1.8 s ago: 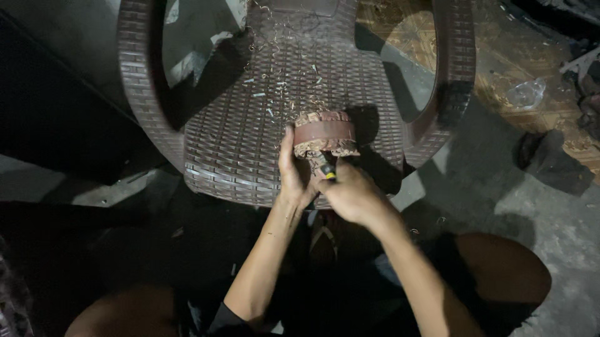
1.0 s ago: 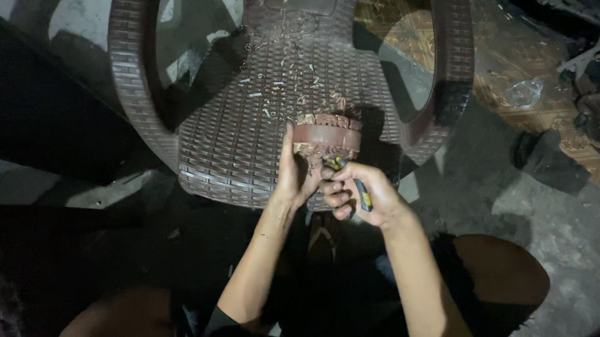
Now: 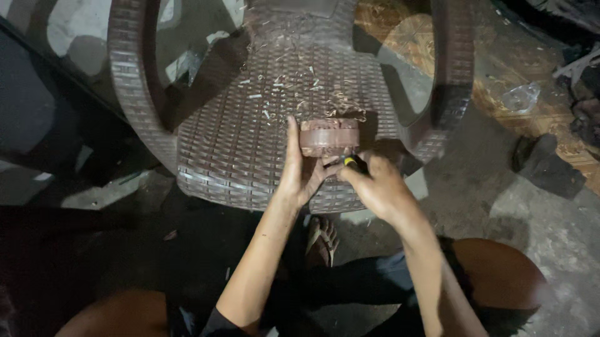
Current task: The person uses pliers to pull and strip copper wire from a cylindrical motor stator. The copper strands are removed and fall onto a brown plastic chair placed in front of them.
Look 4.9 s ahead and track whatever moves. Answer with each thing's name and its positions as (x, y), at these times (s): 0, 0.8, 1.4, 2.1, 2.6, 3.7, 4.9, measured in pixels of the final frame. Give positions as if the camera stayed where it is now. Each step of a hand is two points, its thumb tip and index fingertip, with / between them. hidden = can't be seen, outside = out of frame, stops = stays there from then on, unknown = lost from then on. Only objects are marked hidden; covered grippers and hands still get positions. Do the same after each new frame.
pliers with yellow and black handles: (352, 164) (360, 149) (350, 161) (360, 177) (375, 113) (366, 97) (338, 167)
left hand: (287, 121)/(335, 123) (305, 127)/(339, 127) (288, 122)/(336, 128) (285, 121)/(336, 127) (286, 128)/(335, 133) (283, 126)/(335, 132) (299, 130)/(338, 137)
right hand: (344, 171)/(353, 170) (349, 162)/(355, 171) (343, 170)/(363, 145) (366, 188)/(361, 195) (352, 120)/(358, 122) (354, 100)/(352, 100) (332, 175)/(348, 172)

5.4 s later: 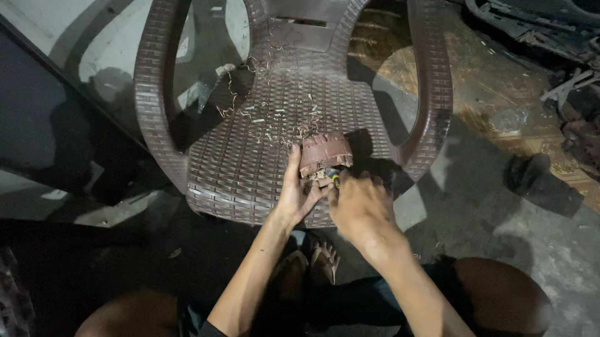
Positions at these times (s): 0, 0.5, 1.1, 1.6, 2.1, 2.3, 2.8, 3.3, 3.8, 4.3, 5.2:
pliers with yellow and black handles: (335, 178) (332, 179) (329, 181) (327, 180) (342, 192) (336, 192) (328, 193) (330, 189) (328, 197) (339, 202) (331, 197)
left hand: (291, 148)/(330, 153) (300, 150)/(332, 153) (297, 149)/(324, 149) (278, 137)/(325, 143) (298, 146)/(329, 150) (296, 145)/(331, 148) (295, 147)/(326, 147) (284, 145)/(314, 144) (283, 146)/(316, 144) (284, 143)/(325, 144) (296, 146)/(325, 144)
right hand: (330, 190)/(347, 182) (322, 193)/(337, 191) (327, 190)/(336, 173) (332, 178)/(319, 187) (338, 203)/(352, 193) (331, 202)/(346, 191) (322, 204)/(339, 198) (324, 195)/(333, 199) (338, 199)/(325, 207) (346, 206)/(331, 213) (329, 208)/(341, 194)

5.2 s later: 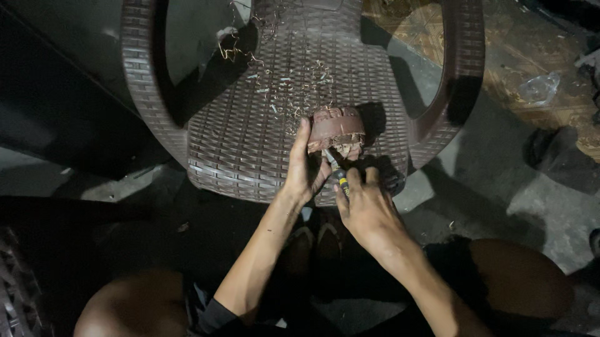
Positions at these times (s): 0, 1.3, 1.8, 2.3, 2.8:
cylindrical brown motor stator: (336, 132) (329, 133) (323, 131) (315, 126) (313, 127)
pliers with yellow and black handles: (340, 176) (344, 180) (336, 173) (328, 177) (333, 195)
left hand: (302, 120)/(334, 118) (288, 120)/(338, 123) (281, 117)/(330, 117) (270, 116)/(331, 118) (269, 120)/(325, 123)
right hand: (338, 188)/(351, 172) (338, 191)/(358, 171) (342, 181)/(332, 192) (337, 185)/(322, 192) (333, 207)/(329, 214)

